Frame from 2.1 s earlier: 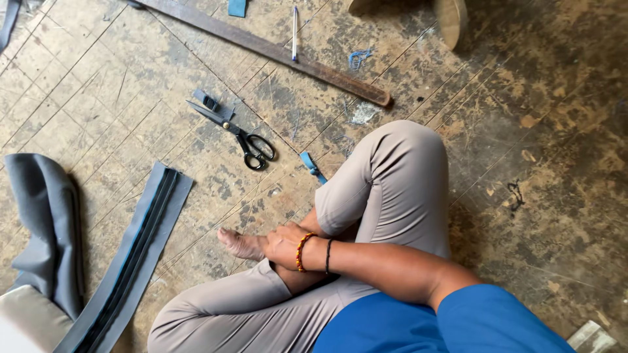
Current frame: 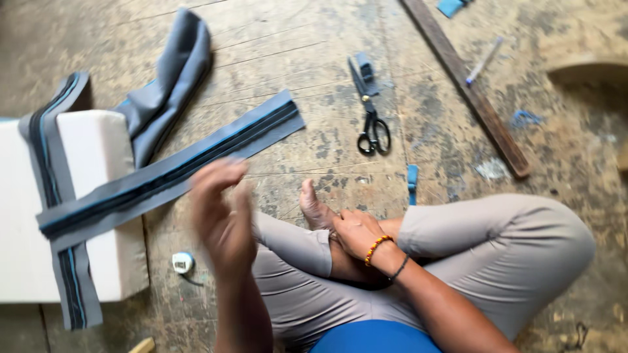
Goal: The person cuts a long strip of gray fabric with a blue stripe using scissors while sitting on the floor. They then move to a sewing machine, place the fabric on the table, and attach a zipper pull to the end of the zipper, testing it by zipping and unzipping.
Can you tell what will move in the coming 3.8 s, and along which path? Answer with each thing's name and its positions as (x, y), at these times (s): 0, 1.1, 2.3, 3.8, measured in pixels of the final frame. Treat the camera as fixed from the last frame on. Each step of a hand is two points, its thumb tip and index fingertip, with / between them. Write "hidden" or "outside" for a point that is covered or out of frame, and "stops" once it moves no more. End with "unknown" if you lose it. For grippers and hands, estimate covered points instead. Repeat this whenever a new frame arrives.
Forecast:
gray zipper strip with blue stripe: (177, 172) (177, 172) (177, 172) (155, 176)
right hand: (338, 232)/(339, 227) (319, 225)/(328, 219) (300, 99)/(313, 94) (166, 95)/(167, 84)

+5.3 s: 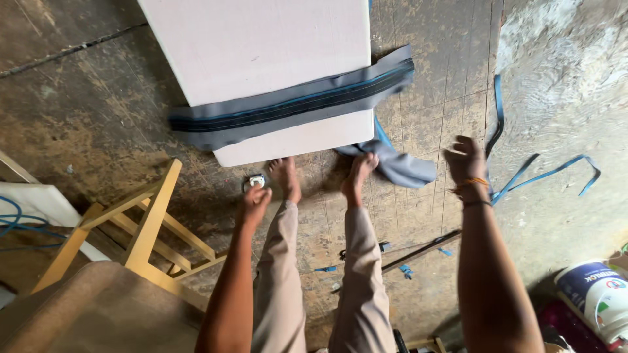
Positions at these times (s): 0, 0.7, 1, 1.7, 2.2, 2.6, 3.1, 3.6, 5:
gray zipper strip with blue stripe: (294, 106) (296, 98) (277, 110) outside hidden hidden hidden hidden hidden
left hand: (271, 182)/(262, 178) (289, 275)/(288, 276) (268, 277)/(261, 270) outside unknown
right hand: (434, 138)/(450, 120) (373, 60)/(370, 57) (328, 117)/(319, 98) outside unknown

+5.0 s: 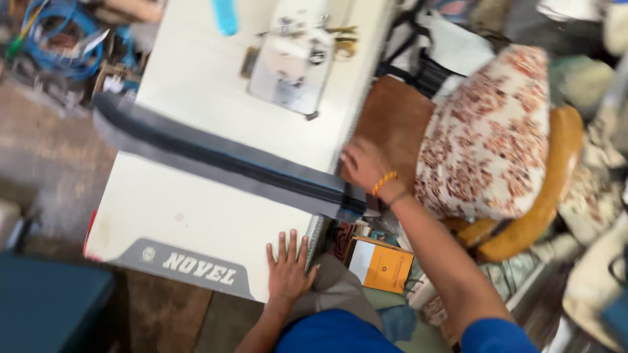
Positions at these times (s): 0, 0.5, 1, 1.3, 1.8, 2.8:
left hand: (316, 266)/(304, 237) (323, 255)/(309, 235) (327, 249)/(314, 228) (330, 171)/(307, 155) (305, 121)/(273, 116) (303, 136)/(276, 141)
right hand: (347, 157)/(347, 151) (333, 92)/(332, 80) (336, 82)/(336, 70) (332, 80)/(331, 70) (322, 84)/(316, 76) outside

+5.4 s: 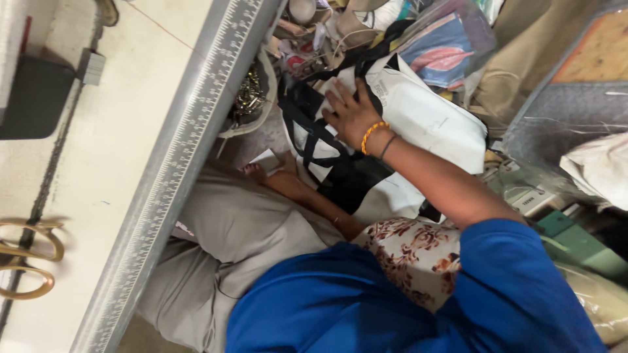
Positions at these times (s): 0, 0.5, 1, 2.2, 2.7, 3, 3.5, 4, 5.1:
white bag with black straps: (392, 137) (391, 145) (359, 168) (373, 146) stops
right hand: (337, 137)/(325, 113) (326, 143)/(326, 140) (277, 102)/(266, 102) (293, 45)/(290, 36) (313, 36)/(310, 46) (272, 46)/(288, 47) (286, 49)/(299, 43) (307, 50)/(304, 38) (293, 59)/(288, 50)

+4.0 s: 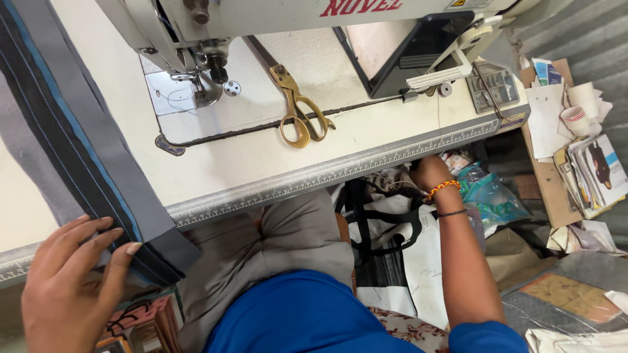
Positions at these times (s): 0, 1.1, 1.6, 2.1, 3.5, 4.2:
gray zipper strip with blue stripe: (59, 123) (59, 123) (59, 123) (59, 123) (59, 123) (29, 139)
small metal zipper pull: hidden (449, 166) (249, 132) hidden (413, 164) (430, 185)
small metal zipper pull: hidden hidden (249, 145) (231, 133) stops
left hand: (131, 244)/(115, 238) (131, 244)/(115, 236) (140, 243)/(121, 227) (145, 254)/(125, 231) (108, 276)/(106, 249) (58, 255)/(55, 232)
right hand: (411, 170)/(412, 164) (459, 167)/(460, 163) (257, 136)/(257, 128) (259, 99)/(268, 97) (420, 168)/(422, 165) (431, 193)/(431, 188)

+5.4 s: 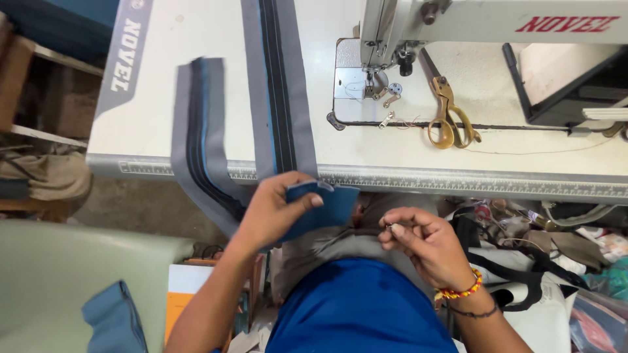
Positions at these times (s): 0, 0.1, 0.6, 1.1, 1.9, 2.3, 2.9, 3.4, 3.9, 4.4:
gray zipper strip with blue stripe: (208, 186) (210, 184) (220, 195) (209, 205) (223, 217) (228, 214) (232, 207) (231, 204) (227, 202) (234, 206)
small metal zipper pull: (390, 227) (391, 229) hidden hidden (345, 260) (348, 264) (354, 262) (361, 272) (404, 254) (419, 288)
left hand: (319, 200)/(319, 191) (320, 209)/(322, 198) (318, 249)/(314, 220) (324, 251)/(286, 221) (334, 271)/(331, 261) (341, 273)/(334, 268) (344, 264)/(348, 268) (350, 274)/(352, 276) (352, 289)/(347, 283) (364, 309)/(355, 301)
right hand: (398, 228)/(390, 219) (399, 227)/(390, 219) (361, 241)/(359, 223) (321, 253)/(316, 236) (347, 268)/(343, 254) (355, 272)/(349, 258) (357, 266)/(359, 260) (364, 276)/(364, 269) (404, 265)/(395, 252) (423, 297)/(415, 284)

